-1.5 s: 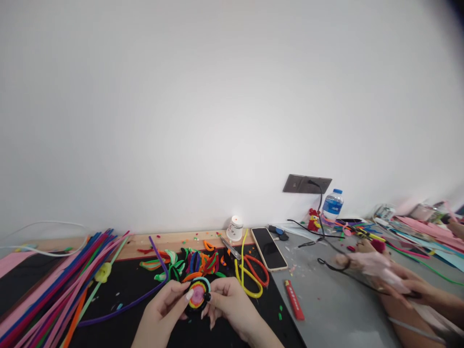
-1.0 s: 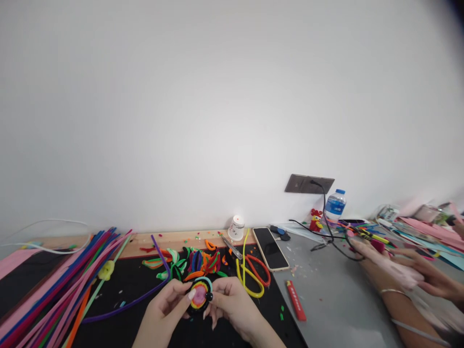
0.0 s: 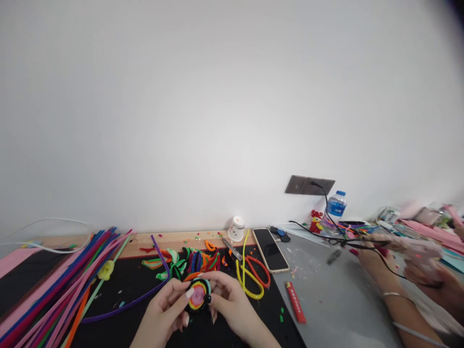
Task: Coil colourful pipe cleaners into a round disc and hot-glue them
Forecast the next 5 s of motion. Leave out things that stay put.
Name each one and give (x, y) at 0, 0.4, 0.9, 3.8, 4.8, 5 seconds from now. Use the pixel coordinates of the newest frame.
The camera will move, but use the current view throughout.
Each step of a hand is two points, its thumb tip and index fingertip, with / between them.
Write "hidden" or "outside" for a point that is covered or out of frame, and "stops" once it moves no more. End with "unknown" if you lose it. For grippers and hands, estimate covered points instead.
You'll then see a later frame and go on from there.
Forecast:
right hand: (203, 299)/(200, 279) (203, 304)/(201, 283) (203, 309)/(201, 285) (204, 317)/(203, 288) stops

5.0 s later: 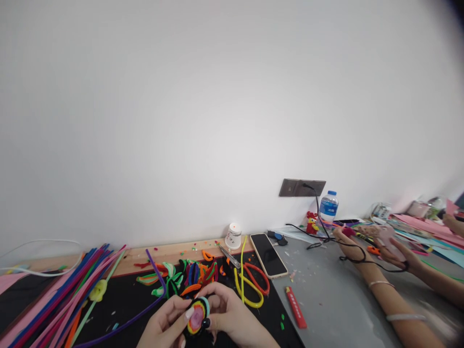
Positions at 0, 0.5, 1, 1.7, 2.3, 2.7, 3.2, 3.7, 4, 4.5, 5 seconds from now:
multicoloured coiled pipe cleaner disc: (197, 316) (199, 313) (199, 314) (198, 306) (198, 308) (198, 309) (198, 311) (198, 313) (198, 311) stops
left hand: (195, 310)/(190, 311) (194, 310)/(192, 306) stops
right hand: (200, 331)/(198, 300) (203, 323)/(200, 295) (202, 325)/(200, 297) (202, 319)/(203, 289) (200, 325)/(202, 280) (201, 326)/(198, 290) (202, 326)/(197, 293) (201, 329)/(197, 295) (202, 326)/(197, 291) (202, 324)/(199, 285) (202, 323)/(199, 292)

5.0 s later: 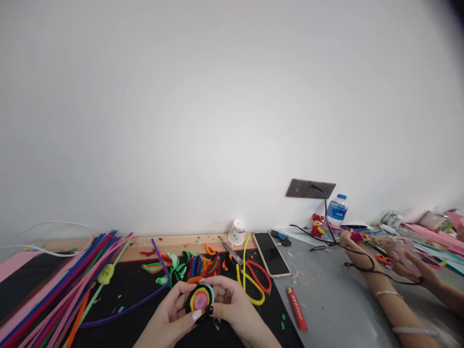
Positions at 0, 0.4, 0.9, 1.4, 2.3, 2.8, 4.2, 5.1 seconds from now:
left hand: (200, 307)/(195, 295) (203, 323)/(195, 294) (194, 318)/(197, 287) (193, 315)/(198, 283) (191, 316)/(195, 292) (192, 317)/(195, 287) unknown
right hand: (205, 315)/(202, 284) (205, 317)/(202, 285) (203, 312)/(202, 284) (203, 312)/(205, 284) (199, 316)/(202, 289) (198, 317)/(201, 289) (196, 321)/(201, 291) (196, 322)/(201, 291)

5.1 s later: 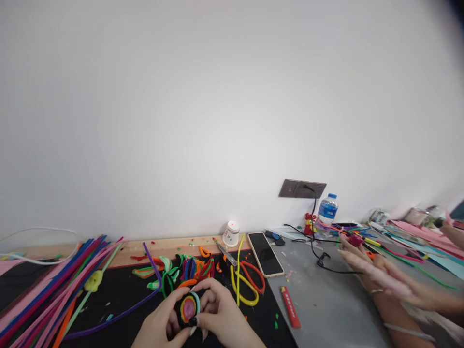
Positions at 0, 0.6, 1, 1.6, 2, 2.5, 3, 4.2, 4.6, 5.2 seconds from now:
multicoloured coiled pipe cleaner disc: (188, 308) (188, 307) (190, 309) (185, 302) (186, 304) (187, 310) (190, 317) (177, 299) stops
pink hot glue gun: (376, 274) (376, 274) (376, 274) (318, 289) (322, 286) (232, 291) (213, 291) stops
left hand: (184, 324)/(188, 291) (187, 322)/(190, 293) (193, 321)/(190, 295) (190, 309)/(192, 287) (192, 309)/(190, 291) (194, 311)/(192, 294) (198, 318)/(196, 301) (186, 300)/(180, 281) (187, 304)/(183, 284) (188, 305)/(183, 285)
right hand: (188, 326)/(195, 294) (193, 320)/(197, 289) (287, 286)/(273, 269) (341, 300)/(318, 280) (324, 295)/(318, 290) (222, 299)/(225, 289) (205, 300)/(208, 294) (218, 302)/(216, 307) stops

